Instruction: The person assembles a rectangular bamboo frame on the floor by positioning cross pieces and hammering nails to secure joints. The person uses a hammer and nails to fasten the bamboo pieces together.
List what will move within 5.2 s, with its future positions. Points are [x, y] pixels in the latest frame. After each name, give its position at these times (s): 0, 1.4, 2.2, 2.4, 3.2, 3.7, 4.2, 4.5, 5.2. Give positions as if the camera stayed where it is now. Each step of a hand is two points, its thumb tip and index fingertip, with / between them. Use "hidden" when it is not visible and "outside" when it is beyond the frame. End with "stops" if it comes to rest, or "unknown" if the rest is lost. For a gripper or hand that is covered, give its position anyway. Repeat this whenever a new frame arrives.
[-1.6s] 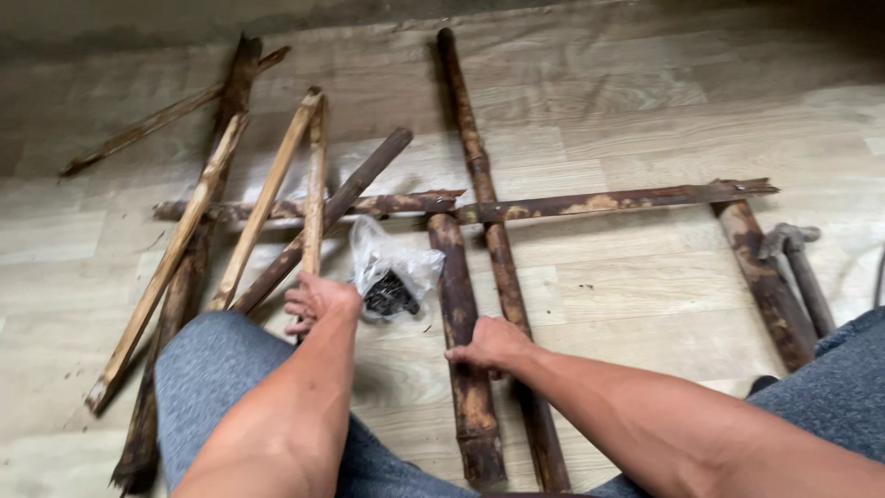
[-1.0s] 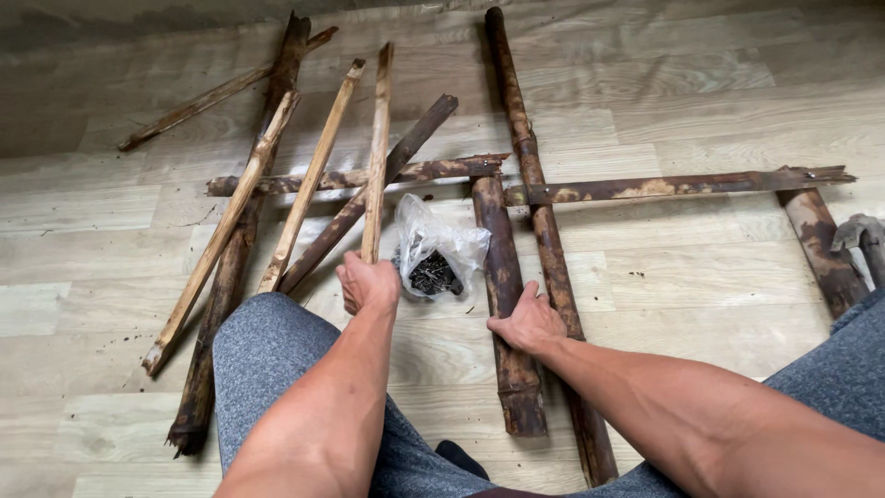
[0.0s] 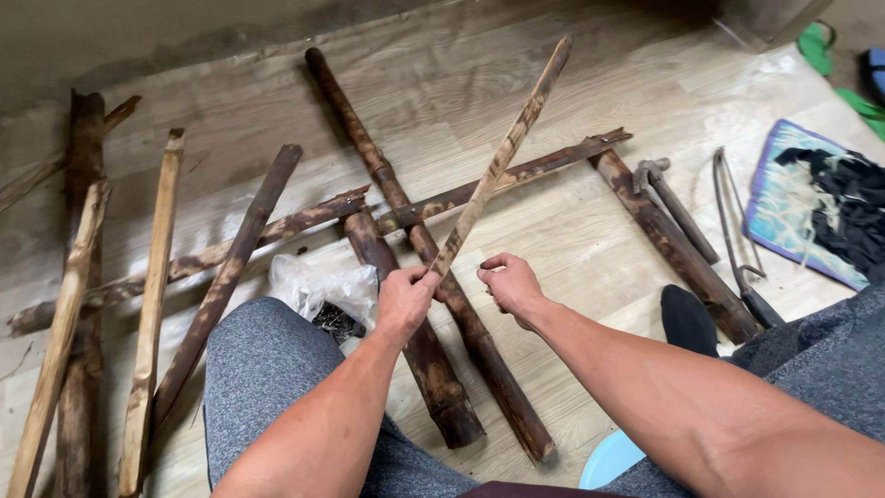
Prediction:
mottled split bamboo slat: [494, 173] [576, 249] [581, 314] [589, 319] [587, 321] [587, 326] [592, 335] [587, 333] [584, 307]
left hand: [435, 275]/[438, 290] [517, 326]/[501, 309] [526, 367]/[524, 342] [515, 383]/[497, 355] [509, 396]/[483, 376] [505, 400]/[478, 379] [506, 404]/[481, 383] [498, 398]/[471, 376] [469, 383]/[411, 381]
right hand: [479, 267]/[481, 275] [558, 252]/[554, 258] [624, 283]/[618, 286] [626, 290]/[615, 294] [626, 290]/[615, 294] [624, 293]/[611, 299] [628, 301]/[615, 312] [625, 300]/[613, 312] [609, 281]/[599, 286]

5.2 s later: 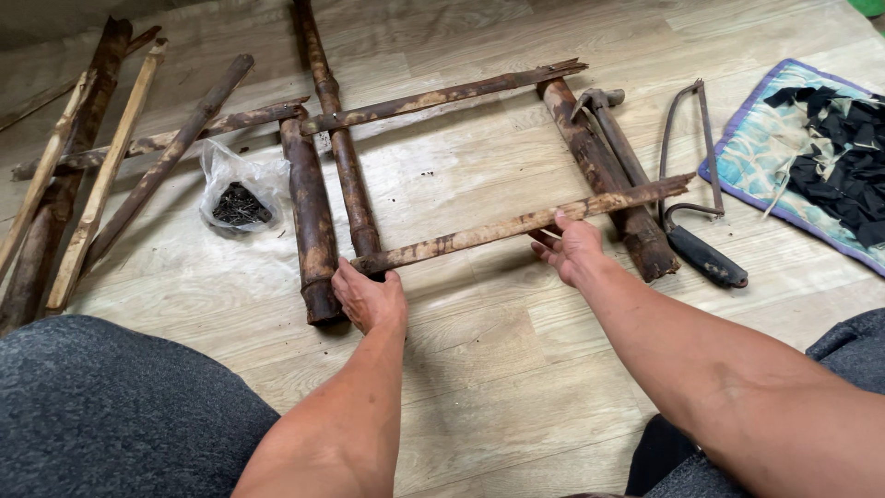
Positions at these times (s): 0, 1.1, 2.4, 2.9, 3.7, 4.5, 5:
mottled split bamboo slat: [523, 225] [514, 219] [510, 221] [508, 225] [505, 227] [506, 225] [521, 231]
left hand: [392, 274]/[337, 260] [392, 292]/[338, 268] [376, 266]/[334, 272] [365, 266]/[332, 274] [361, 271]/[324, 279] [365, 267]/[328, 273] [349, 269]/[334, 284]
right hand: [560, 209]/[554, 217] [551, 207]/[548, 213] [549, 212]/[542, 219] [529, 220]/[525, 227] [525, 222]/[515, 232] [486, 225]/[491, 218] [441, 239]/[448, 233]

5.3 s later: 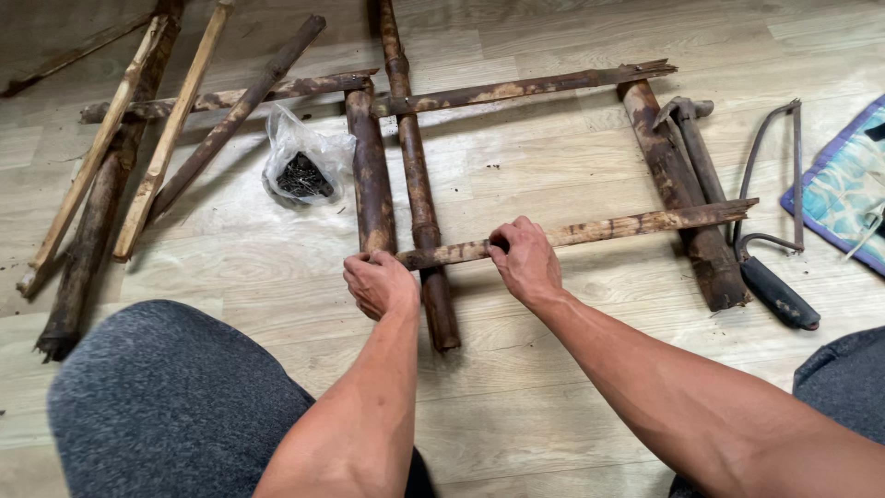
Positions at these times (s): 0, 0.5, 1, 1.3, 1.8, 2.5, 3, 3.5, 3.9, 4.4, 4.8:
mottled split bamboo slat: [573, 234] [558, 242] [541, 241] [536, 237] [538, 236] [547, 246] [538, 241] [538, 233] [550, 236] stops
claw hammer: [700, 156] [700, 156] [700, 156] [700, 156] [700, 156] [700, 156] [700, 156] [700, 156] [677, 146] [686, 145] [748, 127]
small metal nail: hidden hidden hidden hidden hidden hidden [545, 201] [618, 198] [624, 197] stops
left hand: [375, 253]/[365, 260] [354, 238]/[340, 222] [344, 231]/[337, 207] [347, 237]/[339, 214] [334, 208]/[329, 208] [377, 182]/[380, 180] [544, 211]/[538, 212] [625, 204]/[619, 204] [630, 202]/[624, 200] stops
right hand: [489, 248]/[494, 246] [490, 261]/[500, 260] [487, 259]/[500, 262] [486, 256]/[499, 259] [483, 256]/[495, 259] [477, 262]/[492, 262] [633, 210]/[640, 214] [691, 192]/[702, 182] [669, 178]/[688, 174] [682, 170]/[684, 169] [736, 147]/[742, 145]

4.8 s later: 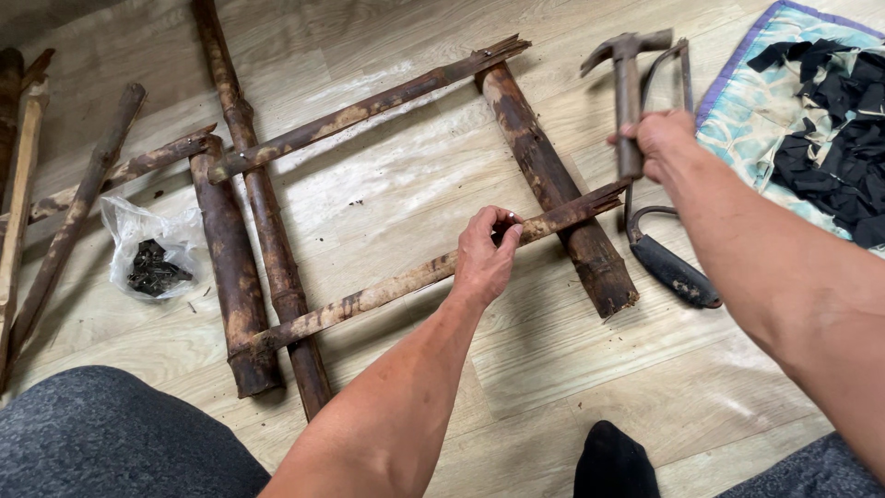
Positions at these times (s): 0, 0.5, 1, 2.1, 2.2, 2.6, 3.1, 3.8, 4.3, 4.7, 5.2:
claw hammer: [628, 104] [548, 140] [428, 193] [305, 401] [301, 412] [313, 397] [313, 407] [309, 410] [326, 406] [317, 403] [336, 398]
small metal nail: [512, 217] [505, 216] hidden [290, 327] [294, 326] [296, 323] hidden hidden hidden hidden hidden
left hand: [516, 227]/[512, 224] [511, 225]/[508, 223] [355, 270]/[348, 271] [301, 332]/[295, 329] [303, 335]/[295, 330] [305, 333]/[299, 330] [301, 331]/[300, 327] [302, 330]/[300, 324] [296, 330]/[303, 325] [285, 329]/[280, 320] [289, 317]/[285, 314]
right hand: [624, 125]/[633, 118] [530, 159]/[545, 165] [420, 207]/[423, 194] [294, 361]/[325, 352] [284, 365]/[323, 362] [288, 351]/[328, 351] [284, 360]/[328, 354] [282, 364]/[327, 355] [300, 353]/[339, 349] [302, 340]/[334, 357] [315, 341]/[349, 353]

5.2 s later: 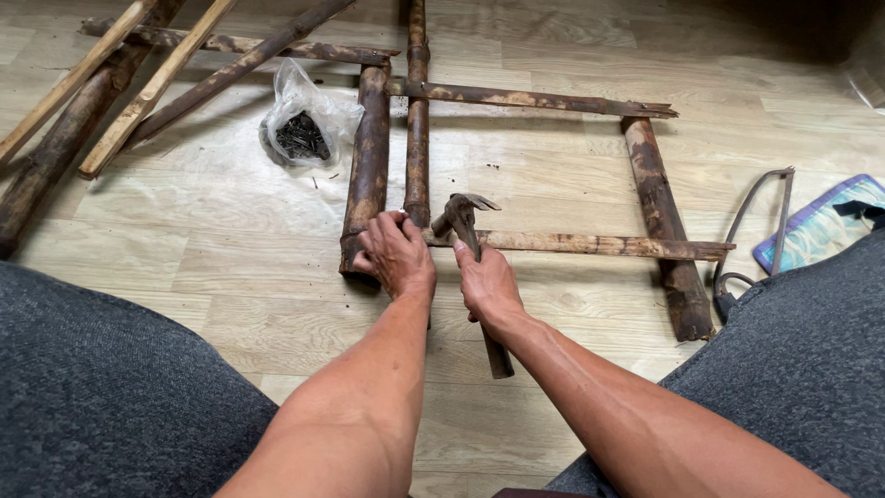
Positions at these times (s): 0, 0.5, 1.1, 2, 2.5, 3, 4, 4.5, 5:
left hand: [412, 222]/[405, 219] [419, 232]/[417, 230] [420, 238]/[414, 233] [412, 243]/[409, 227] [414, 243]/[409, 231] [413, 246]/[402, 224] [401, 224]/[376, 236] stops
right hand: [457, 239]/[465, 267] [455, 234]/[465, 258] [440, 232]/[451, 256] [436, 241]/[451, 261] [441, 243]/[455, 265] [461, 235]/[469, 271] [459, 241]/[468, 270] [457, 240]/[466, 275] [450, 229]/[454, 263]

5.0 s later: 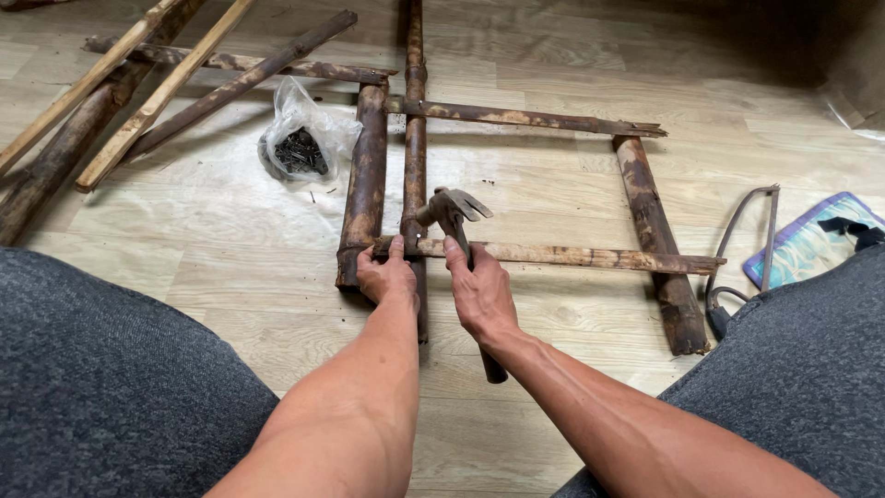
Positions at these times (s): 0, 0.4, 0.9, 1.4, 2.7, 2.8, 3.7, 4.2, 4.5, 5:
claw hammer: [469, 282] [465, 292] [469, 292] [469, 294] [468, 287] [468, 284] [479, 248] [473, 255] [469, 293] [468, 281]
right hand: [450, 237]/[454, 270] [438, 249]/[450, 279] [439, 245]/[452, 270] [443, 248]/[451, 276] [438, 242]/[453, 274] [439, 241]/[454, 271] [467, 212]/[460, 248] [455, 215]/[454, 253] [440, 245]/[451, 280] [447, 236]/[451, 273]

